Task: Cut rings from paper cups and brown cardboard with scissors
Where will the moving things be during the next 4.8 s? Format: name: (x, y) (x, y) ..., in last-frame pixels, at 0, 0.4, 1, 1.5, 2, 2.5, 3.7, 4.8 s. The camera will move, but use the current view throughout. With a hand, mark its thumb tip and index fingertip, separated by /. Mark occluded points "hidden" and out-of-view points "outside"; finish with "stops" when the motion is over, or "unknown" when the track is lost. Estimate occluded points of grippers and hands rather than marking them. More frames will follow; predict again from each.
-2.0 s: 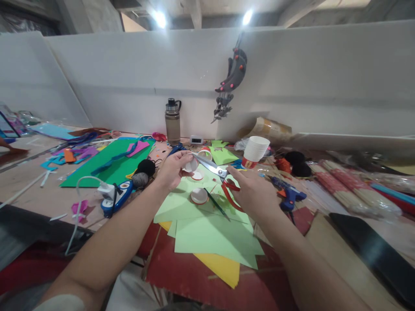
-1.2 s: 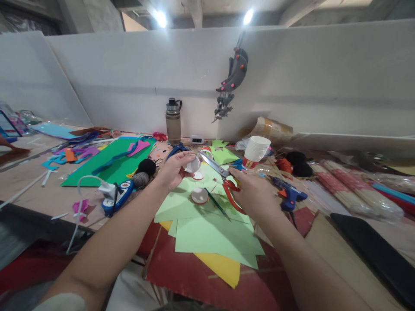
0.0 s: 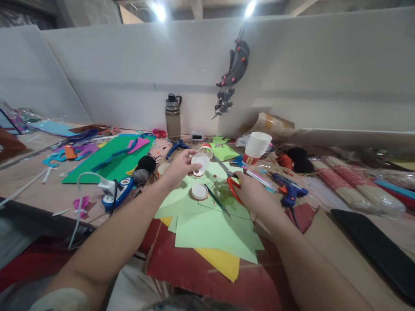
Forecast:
red-handled scissors: (230, 177) (234, 172) (224, 184) hidden hidden hidden hidden hidden
red and white paper cup base: (200, 162) (203, 166) (199, 163) (196, 157) (201, 165) (202, 166) (209, 168) (208, 174)
red and white paper cup base: (199, 192) (199, 192) (199, 192) (210, 177) (213, 170) (216, 168) (213, 170) (210, 169)
left hand: (205, 166)/(202, 153) (206, 166)/(204, 158) (200, 161)/(196, 158) (197, 157)/(193, 155) (205, 163)/(197, 164) (208, 161)/(209, 165) (214, 164)/(212, 163) (209, 165)/(204, 165)
right hand: (238, 186)/(233, 177) (226, 171)/(227, 166) (222, 184)/(221, 176) (213, 174)/(207, 168) (212, 176)/(216, 162) (216, 171)/(218, 161) (215, 169)/(211, 164) (216, 170)/(212, 165)

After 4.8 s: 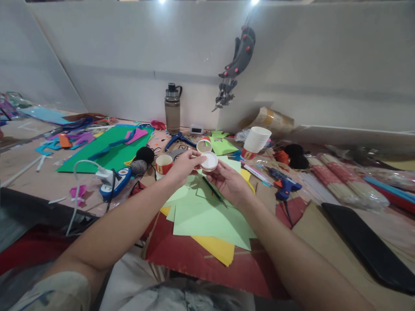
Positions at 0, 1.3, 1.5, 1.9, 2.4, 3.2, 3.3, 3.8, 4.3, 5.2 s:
red-handled scissors: hidden (227, 177) (225, 177) (231, 170) (242, 167) (246, 169) (244, 170) (245, 171) stops
red and white paper cup base: (207, 166) (210, 158) (207, 157) (199, 158) (186, 158) (186, 164) (186, 166) (187, 167) (187, 169) (189, 169)
red and white paper cup base: (209, 161) (211, 151) (208, 150) (202, 151) (190, 153) (190, 161) (191, 163) (191, 164) (192, 166) (194, 167)
left hand: (208, 158)/(203, 157) (209, 159)/(209, 147) (206, 157)/(206, 144) (199, 156)/(202, 144) (184, 156)/(190, 144) (185, 162)/(194, 154) (185, 162)/(194, 156) (186, 164)/(195, 158) (188, 165)/(196, 160) (186, 163)/(198, 162)
right hand: (215, 163)/(211, 158) (230, 160)/(226, 157) (231, 180)/(232, 175) (234, 178)/(231, 166) (240, 177)/(228, 158) (253, 171)/(231, 163) (253, 170)/(229, 164) (249, 169)/(227, 165) (251, 169)/(230, 169) (255, 177)/(235, 171)

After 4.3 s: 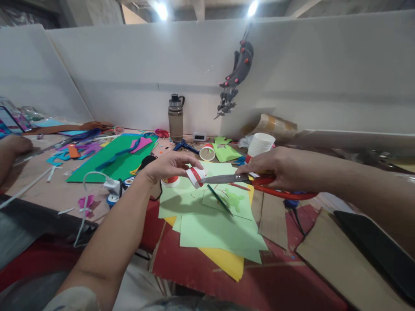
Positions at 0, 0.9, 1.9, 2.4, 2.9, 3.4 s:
right hand: (257, 177)/(236, 178) (263, 186)/(241, 179) (252, 186)/(241, 181) unknown

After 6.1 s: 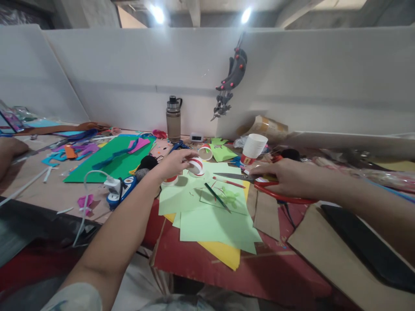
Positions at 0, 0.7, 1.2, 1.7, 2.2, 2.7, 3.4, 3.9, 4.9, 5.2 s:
red-handled scissors: (255, 180) (235, 201) (242, 214) (242, 214) (242, 214) (237, 201) (231, 186) (223, 179) (216, 186) (216, 186)
red and white paper cup base: (195, 168) (204, 168) (202, 163) (203, 160) (205, 159) (197, 157) (192, 152) (188, 146) (190, 150) (190, 150)
red and white paper cup base: (198, 163) (209, 169) (211, 171) (195, 190) stops
left hand: (190, 165)/(200, 157) (205, 166)/(204, 157) (200, 158)/(198, 155) (201, 158)/(201, 154) (204, 163)/(201, 157) (198, 156)/(198, 151) (200, 158)/(197, 142) (190, 153)/(193, 139) (190, 157)/(198, 143) (190, 157)/(198, 144)
right hand: (260, 185)/(246, 177) (231, 188)/(226, 175) (206, 177)/(209, 159) (196, 198)/(196, 179) (207, 194)/(206, 181) unknown

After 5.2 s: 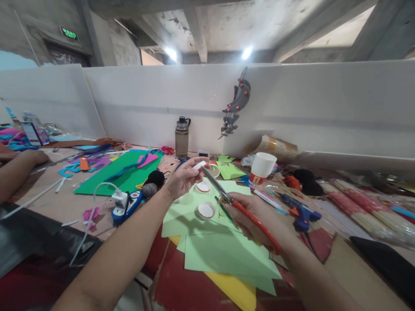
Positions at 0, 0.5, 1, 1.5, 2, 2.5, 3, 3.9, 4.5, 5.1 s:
red-handled scissors: (229, 200) (229, 200) (230, 200) (229, 201) (229, 201) (229, 199) (229, 200) (229, 200) (229, 200) (239, 197)
left hand: (199, 173)/(207, 160) (199, 172)/(208, 160) (200, 172)/(209, 161) (201, 169)/(208, 161) (199, 170)/(206, 161) (196, 170)/(204, 160) (198, 171)/(205, 162) (198, 170)/(206, 162) (197, 170)/(206, 161) (197, 160)/(203, 160)
right hand: (222, 204)/(229, 213) (223, 205)/(229, 214) (223, 204)/(228, 213) (223, 204)/(228, 215) (221, 207)/(221, 209) (224, 206)/(233, 215) (222, 205)/(232, 216) (220, 204)/(231, 215) (220, 206)/(230, 214) (240, 202)/(241, 200)

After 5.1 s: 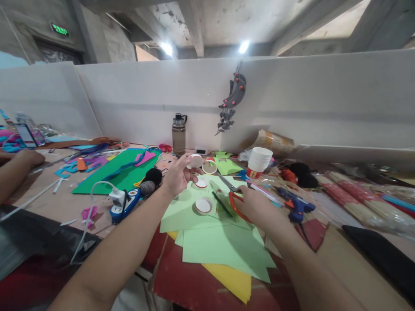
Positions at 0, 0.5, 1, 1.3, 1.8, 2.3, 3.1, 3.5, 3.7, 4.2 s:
red-handled scissors: (234, 192) (238, 205) stops
red and white paper cup base: (195, 162) (209, 177) (216, 182) (217, 188) (219, 191) (209, 178) (223, 181) (225, 179) (222, 181) (219, 180)
red and white paper cup base: (203, 206) (203, 206) (203, 206) (203, 206) (203, 206) (203, 206) (204, 187) (209, 207) stops
left hand: (192, 156)/(199, 157) (215, 175)/(213, 174) (222, 184)/(221, 183) (223, 189)/(221, 189) (223, 185)/(224, 185) (212, 174)/(212, 174) (211, 182)/(208, 182) (215, 201)/(215, 194) (219, 184)/(219, 174) (222, 184)/(217, 180)
right hand: (236, 197)/(237, 194) (228, 183)/(227, 182) (226, 183)/(224, 185) (225, 185)/(229, 190) (227, 185)/(229, 188) (221, 188)/(223, 189) (228, 184)/(228, 180) (230, 184)/(232, 181) (228, 186)/(229, 183) (226, 184)/(226, 183)

